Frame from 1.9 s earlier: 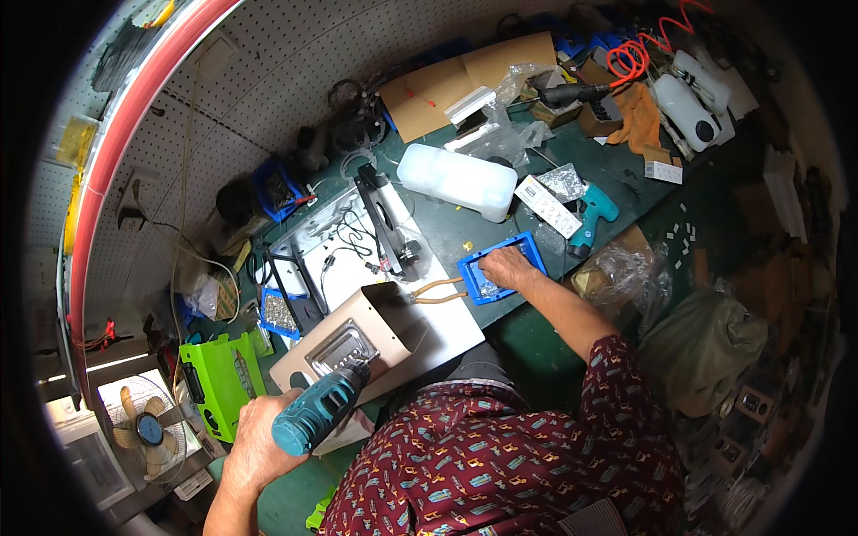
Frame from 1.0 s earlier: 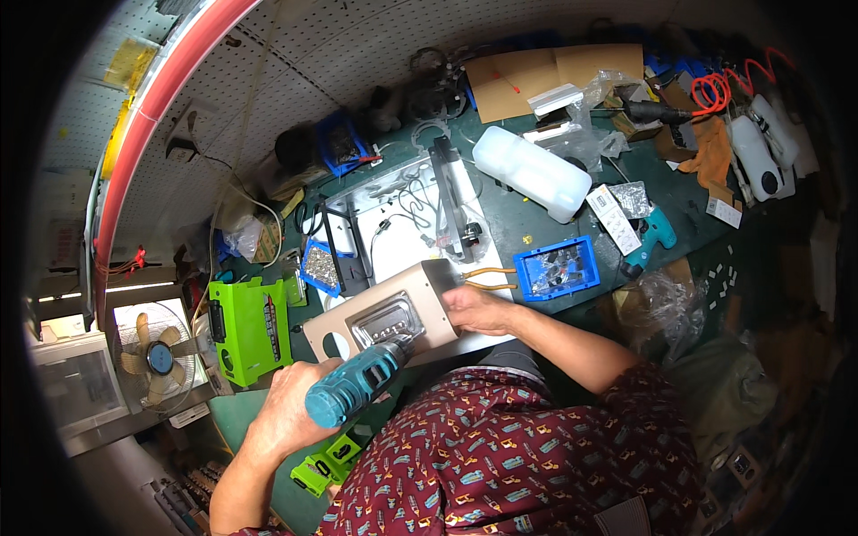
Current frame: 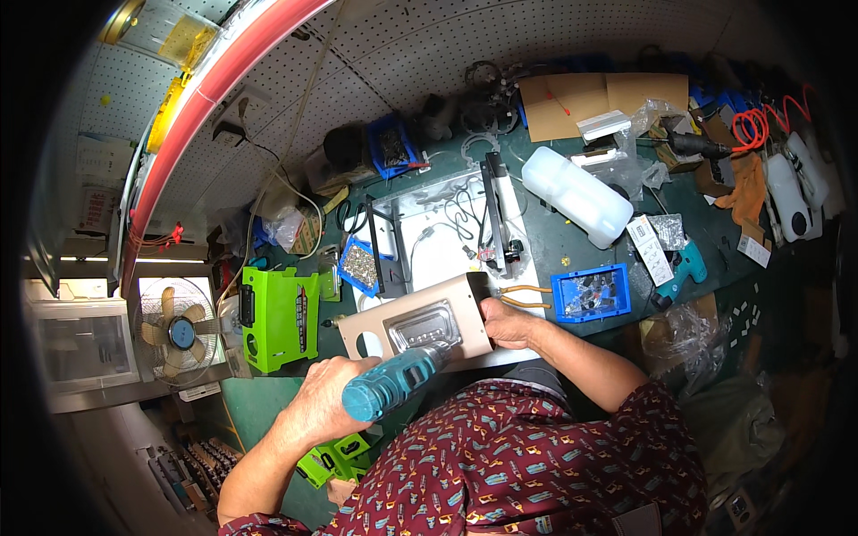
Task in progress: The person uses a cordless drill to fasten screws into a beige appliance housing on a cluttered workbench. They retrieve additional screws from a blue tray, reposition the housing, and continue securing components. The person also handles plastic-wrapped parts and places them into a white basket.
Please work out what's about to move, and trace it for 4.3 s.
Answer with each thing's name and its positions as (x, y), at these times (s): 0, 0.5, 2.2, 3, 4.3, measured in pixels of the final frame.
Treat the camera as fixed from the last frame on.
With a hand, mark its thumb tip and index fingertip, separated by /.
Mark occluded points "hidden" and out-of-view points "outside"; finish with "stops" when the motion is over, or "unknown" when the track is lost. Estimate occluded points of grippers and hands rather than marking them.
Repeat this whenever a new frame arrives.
teal cordless drill: (390, 382) (390, 379) (391, 385) (391, 381) (362, 392)
left hand: (380, 403)/(380, 381) (378, 402)/(379, 381) (376, 404)/(370, 378) (394, 406)/(383, 382) (387, 415)/(383, 400)
right hand: (464, 339)/(449, 325) (480, 329)/(463, 327) (463, 331)/(449, 325) (459, 329)/(449, 326) (586, 286)/(584, 287)

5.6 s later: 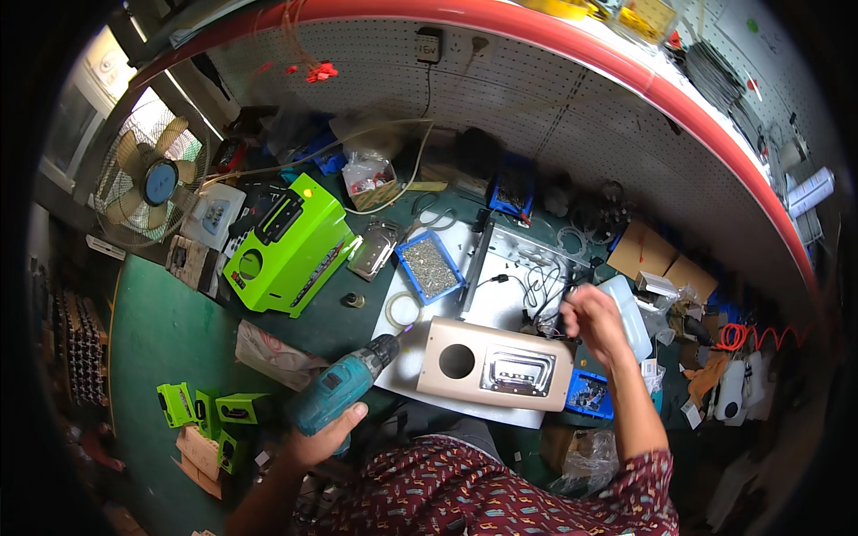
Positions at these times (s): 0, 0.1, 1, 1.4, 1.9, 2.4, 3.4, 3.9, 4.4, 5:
teal cordless drill: (339, 386) (332, 394) (320, 401) (333, 381) (377, 390) (390, 391) (437, 356) (462, 340) (460, 342) (444, 354)
beige housing with metal insert: (496, 366) (496, 366) (496, 366) (496, 366) (496, 366) (496, 366) (496, 366) (505, 368) (468, 363) (491, 366)
small metal screw: hidden hidden hidden (460, 334) (507, 362) (509, 372) (477, 344) hidden hidden hidden
left hand: (360, 411)/(356, 391) (353, 416)/(349, 397) (335, 421)/(329, 406) (357, 408)/(352, 397) (397, 423)/(401, 400) (406, 425)/(404, 401) (437, 394)/(428, 369) (451, 377)/(454, 349) (464, 381)/(455, 356) (450, 391)/(439, 366)
right hand: (572, 303)/(571, 304) (506, 270)/(504, 273) (433, 265)/(435, 265) (478, 330)/(475, 328) (512, 364)/(510, 361) (515, 375)/(511, 372) (488, 349)/(481, 346) (582, 345)/(576, 335) (508, 357)/(498, 349) (480, 341)/(450, 342)

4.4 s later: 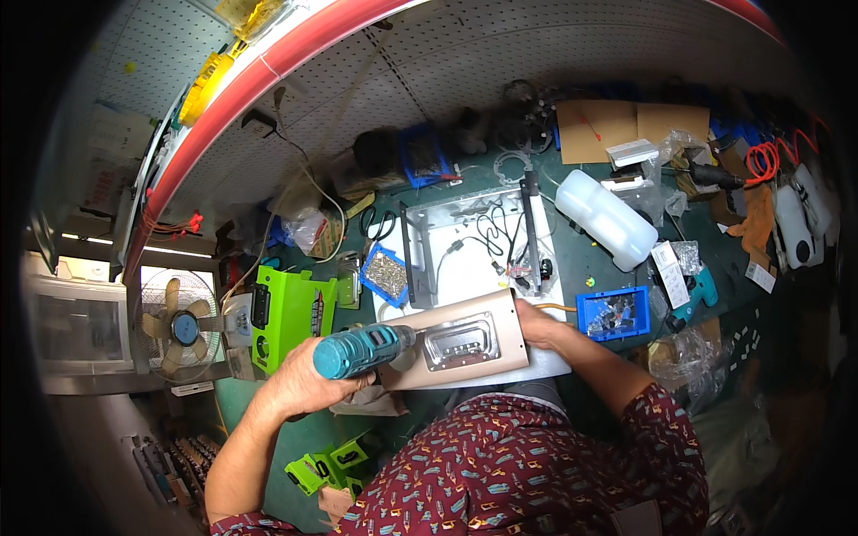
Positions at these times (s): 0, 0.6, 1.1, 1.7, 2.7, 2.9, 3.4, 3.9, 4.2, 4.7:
teal cordless drill: (359, 350) (357, 342) (357, 340) (357, 341) (360, 343) (361, 342) (361, 345) (363, 345) (363, 343) (352, 330)
left hand: (373, 380)/(367, 361) (372, 391)/(365, 372) (369, 391)/(366, 370) (367, 393)/(365, 371) (369, 393)/(364, 372) (369, 392)/(364, 371) (367, 393)/(364, 373) (373, 398)/(362, 375) (371, 399)/(360, 376) (385, 391)/(379, 367)
right hand: (490, 319)/(482, 314) (428, 326)/(405, 338) (425, 323)/(400, 335) (426, 327)/(401, 338) (427, 321)/(403, 337) (428, 320)/(403, 336) (427, 321)/(403, 335) (428, 317)/(401, 331) (428, 317)/(402, 328) (436, 311)/(411, 328)

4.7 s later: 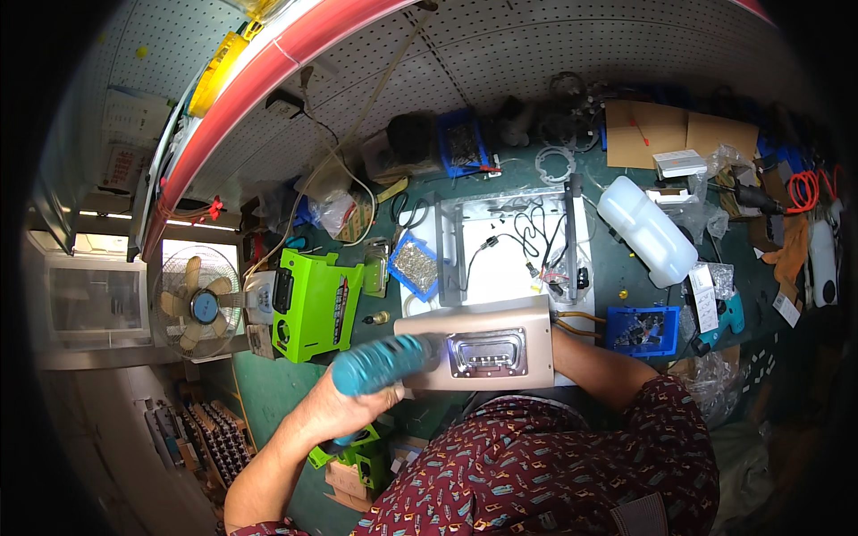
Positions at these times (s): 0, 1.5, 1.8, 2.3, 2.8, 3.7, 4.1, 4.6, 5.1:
teal cordless drill: (381, 363) (392, 334) (391, 337) (390, 344) (389, 350) (389, 350) (389, 350) (389, 350) hidden
beige housing with metal insert: (477, 348) (516, 459) (573, 485) (609, 530) (618, 534) (625, 531) stops
left hand: (407, 399)/(403, 373) (415, 324)/(398, 316) (475, 304)/(463, 289) (642, 496)/(631, 494) outside/(626, 530) (628, 517)/(625, 521) (599, 502)/(596, 509) outside outside
right hand: (466, 316)/(439, 330) (544, 495)/(549, 470) (576, 516)/(580, 497) outside (557, 520)/(551, 515) (503, 416)/(501, 412) (461, 465)/(462, 462) (495, 440)/(494, 435) (459, 479)/(461, 475)

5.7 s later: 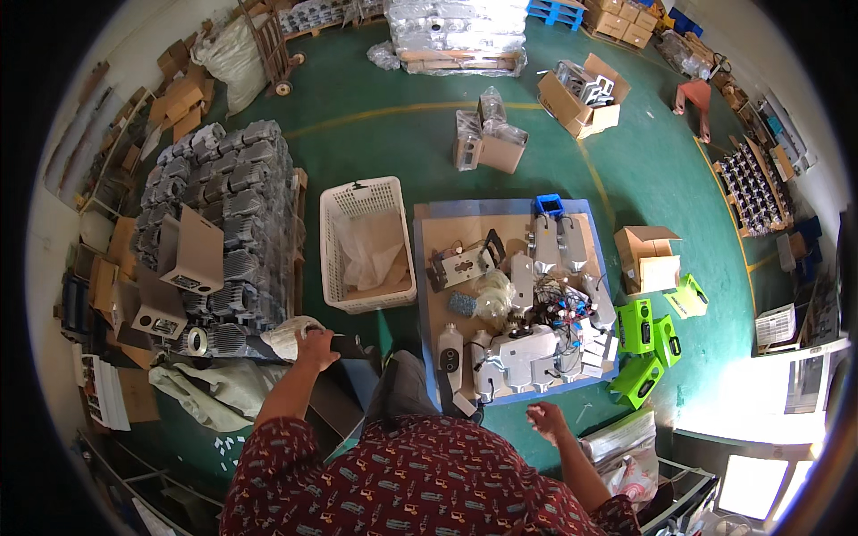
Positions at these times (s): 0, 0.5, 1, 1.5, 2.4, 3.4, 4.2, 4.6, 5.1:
plastic-wrapped beige housing: (501, 146) (501, 146) (501, 146) (501, 146) (501, 146) (505, 149) (494, 153) (433, 142) (324, 176)
plastic-wrapped beige housing: (466, 141) (466, 141) (466, 141) (466, 141) (466, 141) (458, 147) (448, 124) (465, 112) (482, 138)
left hand: (339, 356)/(331, 332) (346, 363)/(340, 345) (320, 353)/(312, 340) (319, 352)/(309, 340) (323, 152)/(318, 154) (449, 138)/(442, 141) (440, 119)/(439, 123) (476, 112)/(477, 118) (488, 137)/(491, 145)
right hand: (529, 415)/(529, 412) (548, 356)/(548, 354) (535, 340)/(537, 343) (506, 314)/(507, 318) (442, 194)/(441, 201) (499, 148)/(492, 154) (484, 157)/(478, 160) (409, 136)/(399, 137) (306, 163)/(301, 154)

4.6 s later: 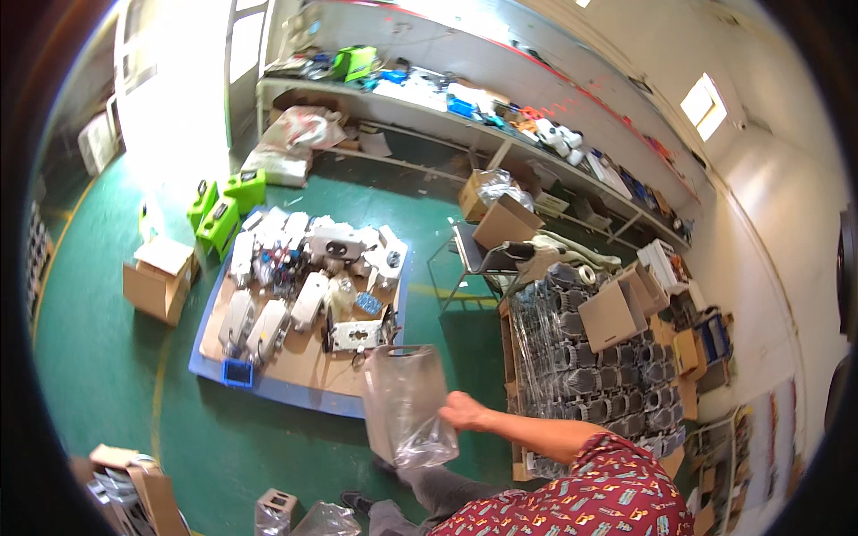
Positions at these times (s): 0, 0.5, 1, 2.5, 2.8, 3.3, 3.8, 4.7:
plastic-wrapped beige housing: (408, 406) (536, 341) (583, 295) (536, 184) (516, 208) (503, 233) (496, 236) (496, 236)
plastic-wrapped beige housing: (326, 523) (327, 433) (384, 276) (419, 209) (424, 219) (427, 232) (435, 226) (435, 226)
left hand: (309, 518)/(306, 513) (320, 427)/(316, 421) (380, 293)/(377, 289) (411, 220)/(411, 222) (414, 231)/(416, 233) (415, 246)/(416, 248) (421, 249)/(421, 254) (446, 353)/(451, 354)
right hand: (440, 412)/(450, 419) (550, 363)/(557, 378) (600, 325)/(594, 328) (545, 204)/(542, 206) (521, 225)/(519, 228) (506, 250)/(504, 254) (501, 259)/(499, 262) (506, 213)/(500, 213)

